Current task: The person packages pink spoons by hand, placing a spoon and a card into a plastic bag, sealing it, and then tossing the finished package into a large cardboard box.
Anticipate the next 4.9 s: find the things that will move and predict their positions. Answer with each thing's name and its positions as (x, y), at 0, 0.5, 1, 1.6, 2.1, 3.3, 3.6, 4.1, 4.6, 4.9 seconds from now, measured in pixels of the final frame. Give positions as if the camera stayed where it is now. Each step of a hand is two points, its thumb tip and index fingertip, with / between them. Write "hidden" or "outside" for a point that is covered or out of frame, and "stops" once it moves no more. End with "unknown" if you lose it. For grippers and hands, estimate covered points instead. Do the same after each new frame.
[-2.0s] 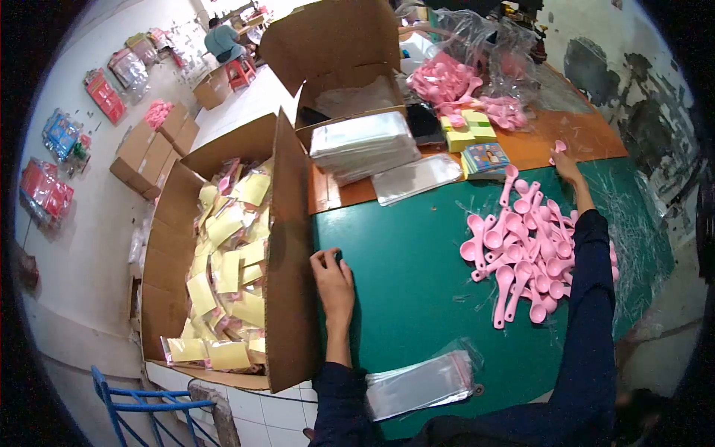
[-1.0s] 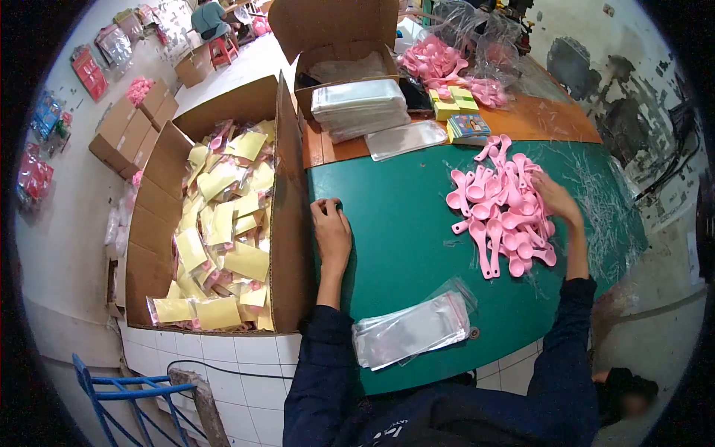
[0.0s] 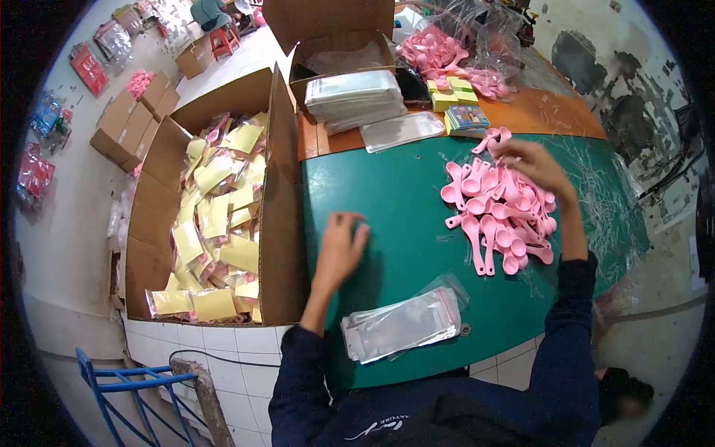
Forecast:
pink plastic spoon: hidden hidden (451, 167) (426, 184) (411, 202) (371, 229) (384, 236) (392, 255) (396, 249) (390, 246)
clear plastic bag: hidden (416, 312) (405, 263) (406, 221) (406, 235) (383, 204) (396, 222) (403, 239) (403, 237) (398, 232)
picture card with yellow back: hidden hidden hidden hidden hidden (433, 139) (425, 203) (409, 231) (403, 231) (394, 225)
left hand: (366, 232)/(361, 223) (420, 298)/(411, 290) (405, 253)/(402, 229) (390, 213)/(379, 182) (389, 210)/(401, 209) (371, 197)/(381, 202) (390, 209)/(394, 209) (409, 227)/(406, 200) (403, 229)/(389, 197) (382, 232)/(382, 226)
right hand: (505, 165)/(497, 157) (463, 204)/(471, 198) (474, 152)/(468, 142) (453, 166)/(439, 158) (428, 186)/(431, 159) (450, 134)/(451, 120) (441, 201)/(438, 185) (427, 233)/(417, 221) (418, 230)/(407, 222) (421, 227)/(415, 221)

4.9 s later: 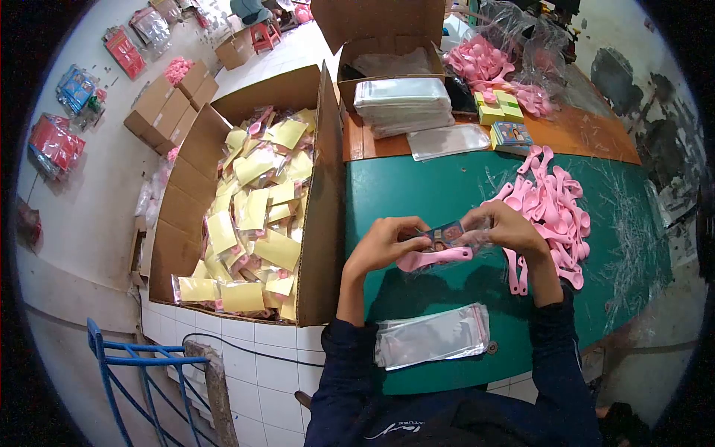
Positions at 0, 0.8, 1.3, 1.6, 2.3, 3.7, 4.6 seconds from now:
pink plastic spoon: (433, 258) (424, 248) hidden hidden (425, 259) (438, 257) (404, 200)
clear plastic bag: (442, 245) (413, 234) (413, 233) (414, 232) (416, 246) (420, 236) (385, 189)
picture card with yellow back: (439, 238) (413, 219) (413, 217) (413, 220) (415, 232) (420, 233) (382, 186)
left hand: (427, 243)/(426, 237) (411, 263)/(395, 238) (399, 266)/(387, 242) (398, 263)/(391, 238) (400, 268)/(414, 261) (414, 266)/(406, 262) (448, 302)/(443, 290)
right hand: (466, 242)/(460, 236) (432, 253)/(428, 229) (421, 261)/(420, 244) (413, 281)/(413, 266) (582, 182)/(587, 170) (445, 248)/(448, 247) (502, 195)/(498, 186)

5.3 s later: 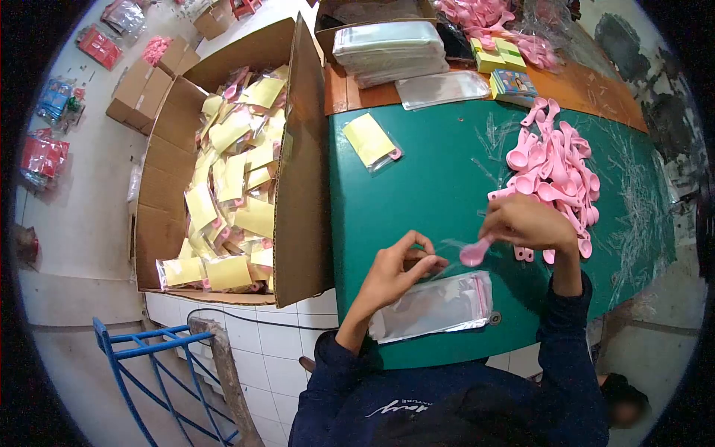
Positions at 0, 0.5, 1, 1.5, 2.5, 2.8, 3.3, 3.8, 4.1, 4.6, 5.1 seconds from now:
pink plastic spoon: (479, 248) (456, 216) (431, 237) (396, 248) (445, 274) (439, 277) (432, 228) (434, 195) (429, 206) (423, 223) (417, 238)
clear plastic bag: (449, 257) (433, 253) (432, 246) (390, 242) (460, 263) (455, 265) (439, 217) (432, 192) (404, 217) (402, 214) (403, 223)
picture card with yellow back: hidden hidden hidden (514, 81) (473, 251) (461, 253) (442, 207) (422, 181) (402, 199) (401, 198) (402, 207)
left hand: (435, 259)/(430, 253) (420, 242)/(415, 226) (416, 230)/(429, 223) (361, 231)/(393, 217) (453, 236)/(454, 197) (461, 243)/(449, 187) (408, 227)/(395, 187) (396, 213)/(374, 187) (400, 239)/(380, 210) (395, 255)/(388, 224) (396, 248)/(387, 218)
right hand: (492, 239)/(483, 232) (477, 203)/(477, 185) (457, 212)/(457, 204) (523, 76)/(531, 78) (486, 245)/(490, 225) (460, 249)/(463, 230) (467, 211)/(481, 208) (451, 208)/(453, 190) (431, 253)/(419, 229) (415, 274)/(412, 257) (426, 291)/(425, 279)

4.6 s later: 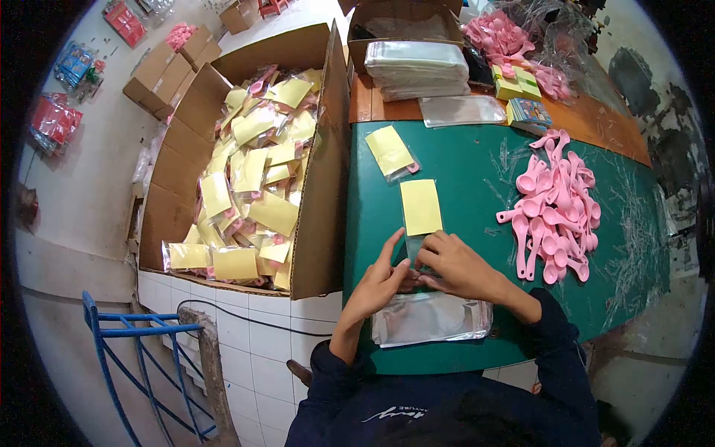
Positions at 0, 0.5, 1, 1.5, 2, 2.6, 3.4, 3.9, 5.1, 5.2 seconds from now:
pink plastic spoon: (441, 231) (433, 245) (438, 241) (449, 244) (450, 239) (449, 240) (426, 150) stops
pink plastic spoon: hidden hidden hidden hidden hidden hidden hidden (576, 147) (473, 217) (471, 221)
clear plastic bag: (422, 221) (422, 228) (425, 227) (433, 227) (431, 219) (430, 217) (408, 134) stops
clear plastic bag: hidden hidden hidden hidden hidden hidden hidden (446, 308) (448, 256) (447, 255)
picture card with yellow back: (421, 207) (421, 215) (423, 212) (430, 216) (428, 214) (429, 214) (406, 130) stops
left hand: (407, 261)/(403, 232) (408, 255)/(402, 227) (412, 253)/(424, 249) (420, 266)/(421, 256) (425, 256)/(419, 254) (422, 247)/(412, 239) (404, 187)/(391, 162) (455, 298)/(456, 280) (434, 252)/(434, 240) (433, 251)/(433, 238)
right hand: (424, 281)/(424, 264) (435, 297)/(435, 286) (522, 222)/(529, 188) (456, 257)/(459, 249) (456, 241)/(458, 243) (456, 239)/(458, 230) (542, 182)/(533, 171) (568, 151)/(566, 138) (491, 208)/(488, 200) (490, 209)/(488, 199)

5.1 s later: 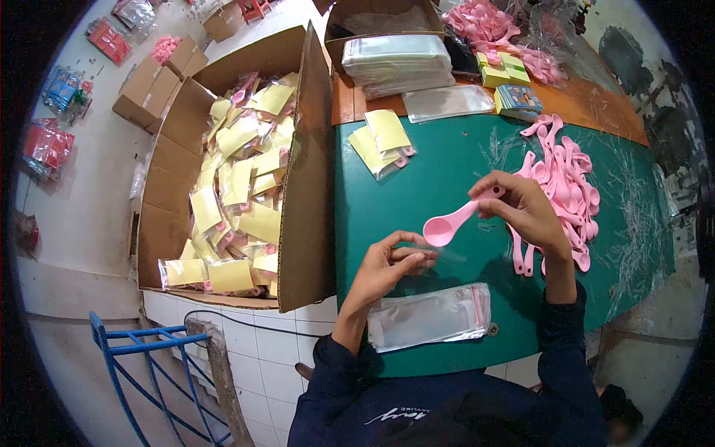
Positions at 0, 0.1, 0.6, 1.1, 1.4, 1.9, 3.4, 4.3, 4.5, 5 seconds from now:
pink plastic spoon: (460, 217) (459, 221) (457, 214) (443, 236) (430, 254) (417, 255) (444, 247) (410, 231) (414, 232) (430, 210)
clear plastic bag: (438, 257) (437, 257) (432, 259) (432, 247) (429, 261) (409, 263) (441, 235) (420, 221) (417, 221) (434, 202)
picture card with yellow back: hidden hidden hidden hidden hidden (516, 94) (443, 228) (406, 213) (410, 213) (423, 194)
left hand: (423, 254)/(423, 241) (422, 254)/(422, 239) (418, 248)/(415, 231) (424, 246)/(438, 244) (406, 243)/(428, 242) (384, 252)/(412, 244) (414, 249)/(404, 203) (389, 221)/(378, 197) (397, 225)/(384, 198) (395, 221)/(368, 194)
right hand: (479, 206)/(476, 198) (478, 208)/(475, 197) (472, 207)/(485, 176) (454, 231)/(460, 204) (506, 122)/(483, 123) (531, 82)/(534, 77) (466, 228)/(474, 217) (454, 226)/(444, 219) (448, 214)/(450, 222) (451, 201)/(453, 196)

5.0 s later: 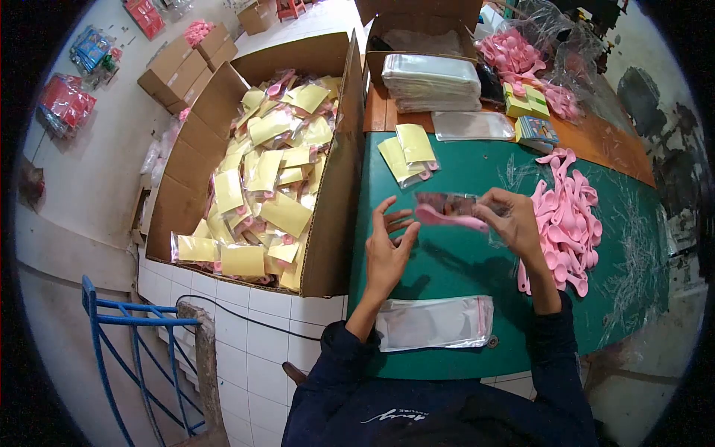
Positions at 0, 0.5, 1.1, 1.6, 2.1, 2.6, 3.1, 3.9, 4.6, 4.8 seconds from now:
pink plastic spoon: (451, 219) hidden hidden (437, 254) (445, 248) (444, 245) (445, 251) (446, 253) (429, 193) (429, 193)
pink plastic spoon: hidden (522, 253) (522, 253) (522, 253) (522, 253) (522, 253) (522, 253) (522, 253) (528, 255) (552, 248)
clear plastic bag: (456, 212) (428, 222) (427, 234) (432, 238) (441, 240) (438, 232) (439, 227) (438, 228) (426, 171) (426, 171)
picture card with yellow back: (447, 205) (429, 208) (428, 222) (434, 223) (441, 220) (438, 216) (439, 221) (438, 223) (426, 165) (426, 165)
left hand: (418, 226)/(395, 199) (414, 261)/(403, 230) (414, 261)/(402, 225) (425, 258)/(410, 229) (435, 273)/(419, 232) (420, 260)/(419, 243) (429, 262)/(425, 255) (428, 253)/(424, 241) (460, 306)/(459, 292) (461, 300)/(457, 289)
right hand: (472, 213)/(473, 210) (438, 266)/(434, 248) (427, 288)/(429, 279) (575, 185)/(578, 174) (458, 235)/(458, 210) (449, 261)/(454, 249) (457, 255)/(459, 253) (458, 248)/(459, 238) (533, 273)/(538, 266) (567, 264)/(567, 251)

